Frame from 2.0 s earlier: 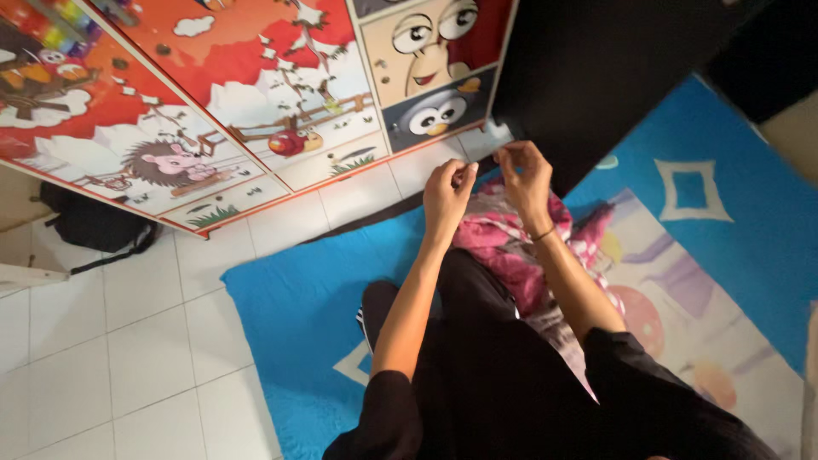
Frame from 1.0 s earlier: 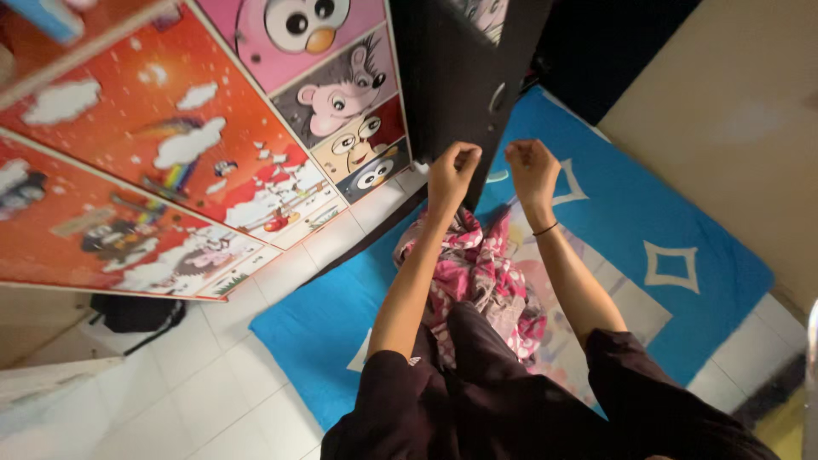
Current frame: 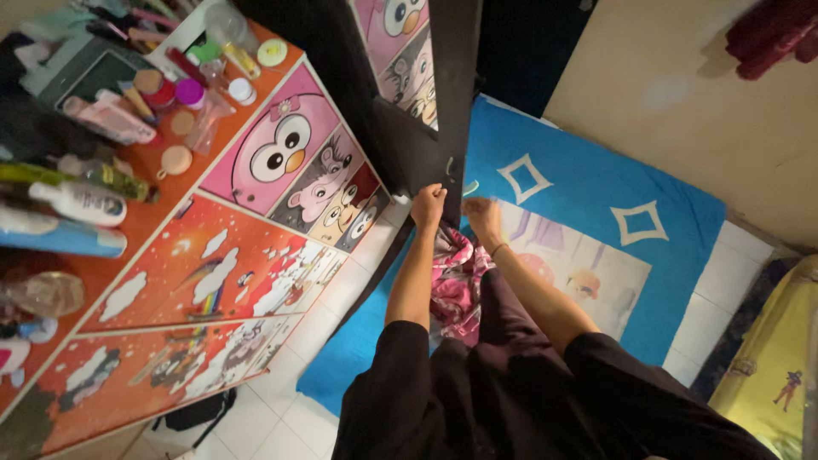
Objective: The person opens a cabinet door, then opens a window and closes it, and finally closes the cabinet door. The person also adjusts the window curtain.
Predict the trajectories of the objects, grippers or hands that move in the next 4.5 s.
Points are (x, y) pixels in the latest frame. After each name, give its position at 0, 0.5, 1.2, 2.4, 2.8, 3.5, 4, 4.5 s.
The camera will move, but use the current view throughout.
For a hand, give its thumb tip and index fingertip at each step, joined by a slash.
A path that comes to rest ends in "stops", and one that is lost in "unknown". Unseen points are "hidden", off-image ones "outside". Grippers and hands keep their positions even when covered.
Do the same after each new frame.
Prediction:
black wardrobe door with mirror: (415, 89) (398, 73) (366, 38) outside outside outside outside outside
left hand: (446, 188)/(440, 183) (450, 156)/(447, 161) (479, 105)/(477, 121) (463, 29)/(460, 41) (448, 19)/(444, 39) (435, 11)/(431, 26) (433, 10)/(433, 29) (449, 22)/(444, 34)
right hand: (468, 206)/(462, 207) (475, 177)/(475, 177) (487, 112)/(481, 109) (462, 34)/(459, 39) (454, 17)/(444, 14) (436, 2)/(426, 5) (439, 1)/(425, 1) outside

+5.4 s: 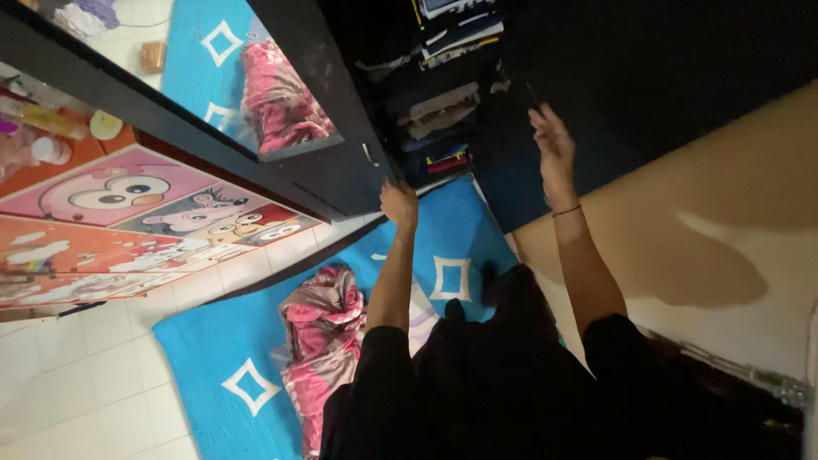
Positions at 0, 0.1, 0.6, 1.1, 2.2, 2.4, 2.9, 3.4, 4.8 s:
plain black wardrobe door: (639, 77) (639, 77) (622, 84) (614, 75) (524, 71) (525, 66) (483, 68) (471, 53) (436, 5)
left hand: (401, 178)/(386, 174) (405, 182)/(393, 177) (420, 177)/(420, 170) (417, 185)/(418, 179) (490, 185)/(477, 172) (489, 184)/(476, 180) (440, 165)/(430, 161) (411, 185)/(408, 184) (366, 119)/(355, 90)
right hand: (538, 132)/(544, 107) (543, 137)/(547, 111) (667, 149)/(704, 149) (659, 132)/(701, 132) (506, 174)/(507, 155) (505, 175)/(503, 165) (451, 185)/(450, 183) (429, 172)/(436, 175) (384, 123)/(393, 133)

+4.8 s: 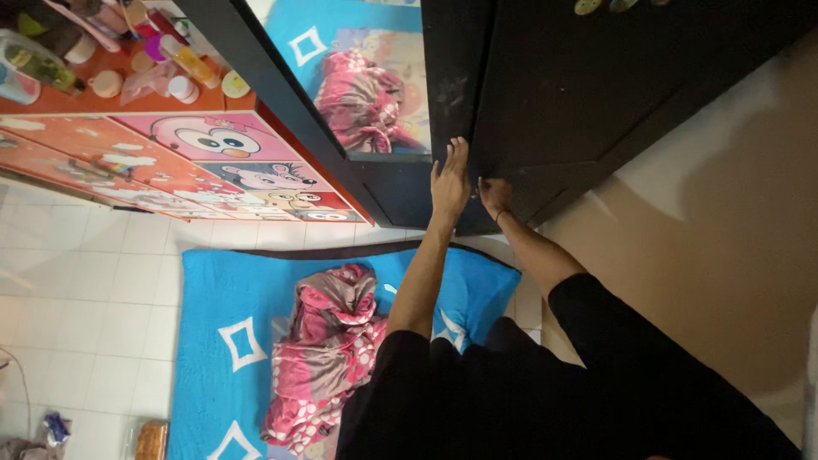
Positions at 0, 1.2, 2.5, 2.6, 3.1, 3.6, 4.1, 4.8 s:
plain black wardrobe door: (575, 89) (583, 98) outside stops
left hand: (461, 166)/(462, 137) (466, 167)/(462, 133) (541, 254)/(607, 259) (547, 281)/(613, 291) outside outside outside outside
right hand: (473, 172)/(477, 183) (485, 156)/(483, 128) (713, 376)/(682, 300) (707, 426)/(687, 348) outside outside outside outside

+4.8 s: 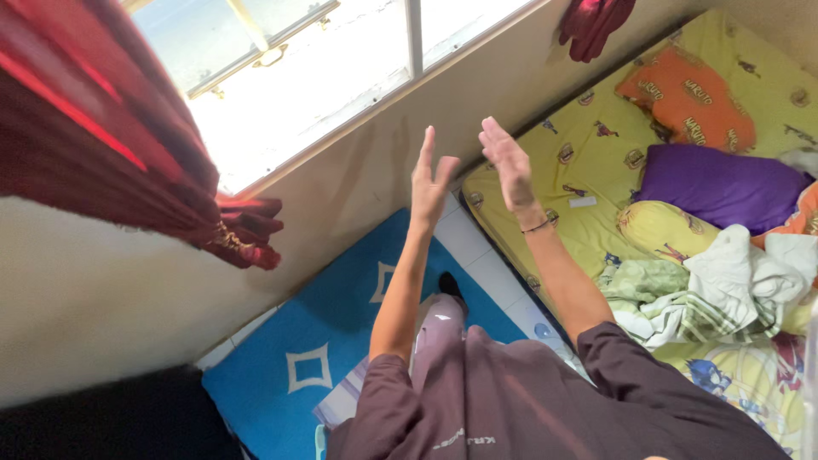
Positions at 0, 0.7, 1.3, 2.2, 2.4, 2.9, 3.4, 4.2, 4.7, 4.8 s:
wooden window sash with glass panes: (217, 26) (217, 26) (217, 26) outside outside outside outside (236, 5) (240, 26) (241, 25)
left hand: (454, 159)/(430, 128) (429, 82)/(404, 46) outside outside outside outside outside (363, 22)/outside (299, 152)/(293, 154) (286, 160)/(285, 165)
right hand: (504, 145)/(490, 118) (455, 63)/(454, 41) outside outside outside outside outside/(443, 4) (382, 72)/(383, 79) (365, 77)/(372, 75) (366, 82)/(370, 78)

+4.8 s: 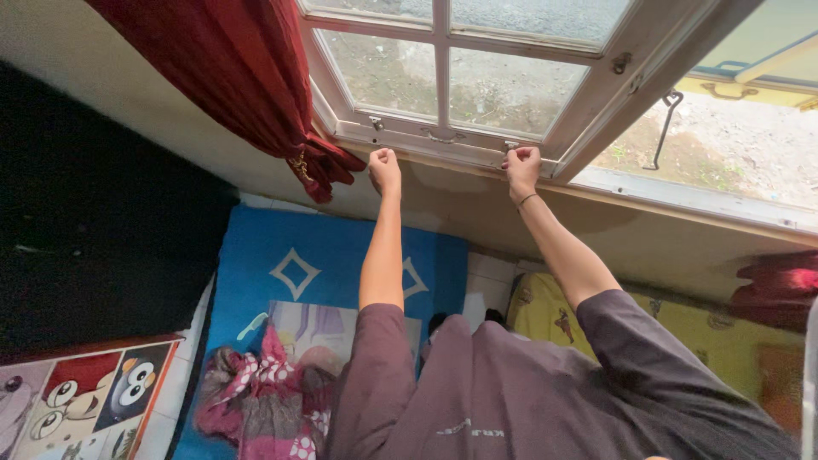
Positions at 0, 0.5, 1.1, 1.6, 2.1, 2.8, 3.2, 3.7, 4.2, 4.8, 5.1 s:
metal window stay hook: (663, 132) (663, 132) (663, 132) (663, 132) (663, 132) (663, 132) (663, 132) (663, 132) (663, 132) (674, 120) (725, 103)
left hand: (389, 147)/(386, 148) (370, 134)/(381, 132) (372, 128)/(378, 137) (374, 139)/(373, 144) (372, 138)/(369, 141) (471, 180)/(473, 189) (505, 187)/(502, 184) (612, 220)/(610, 216) (705, 171)/(703, 166) (658, 163)/(659, 158) (651, 165)/(651, 160)
right hand: (510, 147)/(517, 146) (507, 158)/(501, 164) (506, 162)/(500, 167) (508, 161)/(500, 168) (506, 162)/(499, 169) (505, 168)/(501, 175) (506, 172)/(504, 171) (658, 209)/(625, 199) (737, 186)/(731, 173) (670, 131)/(675, 125) (722, 104)/(728, 99)

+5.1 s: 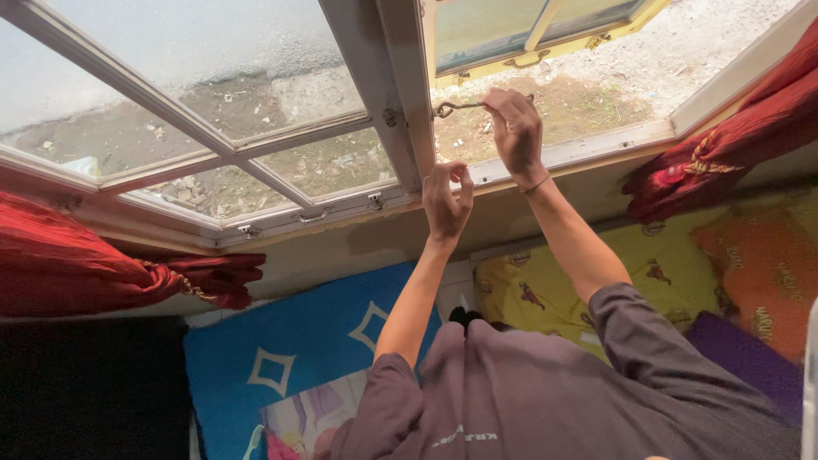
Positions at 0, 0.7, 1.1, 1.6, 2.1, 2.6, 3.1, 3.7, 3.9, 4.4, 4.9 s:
wooden window sash with glass panes: (537, 26) (537, 26) (537, 26) (537, 26) (537, 26) outside outside outside (586, 0) (583, 28) (569, 39)
metal window stay hook: (483, 105) (454, 141) (451, 137) (453, 145) stops
metal window stay hook: hidden hidden hidden hidden outside outside outside (731, 66) stops
left hand: (465, 172)/(463, 168) (463, 171)/(458, 166) (431, 176)/(429, 169) (495, 171)/(492, 163) (552, 56)/(551, 8) (543, 17)/outside (529, 18)/outside (535, 42)/outside (538, 58)/(562, 3) (536, 94)/(573, 38) (507, 152)/(500, 151)
right hand: (487, 103)/(487, 99) (460, 169)/(464, 154) (455, 159)/(450, 150) (497, 138)/(490, 134) (693, 13)/(676, 14) outside outside (639, 70)/(624, 89) (596, 104)/(598, 116) (622, 114)/(639, 109) (624, 116)/(633, 124)

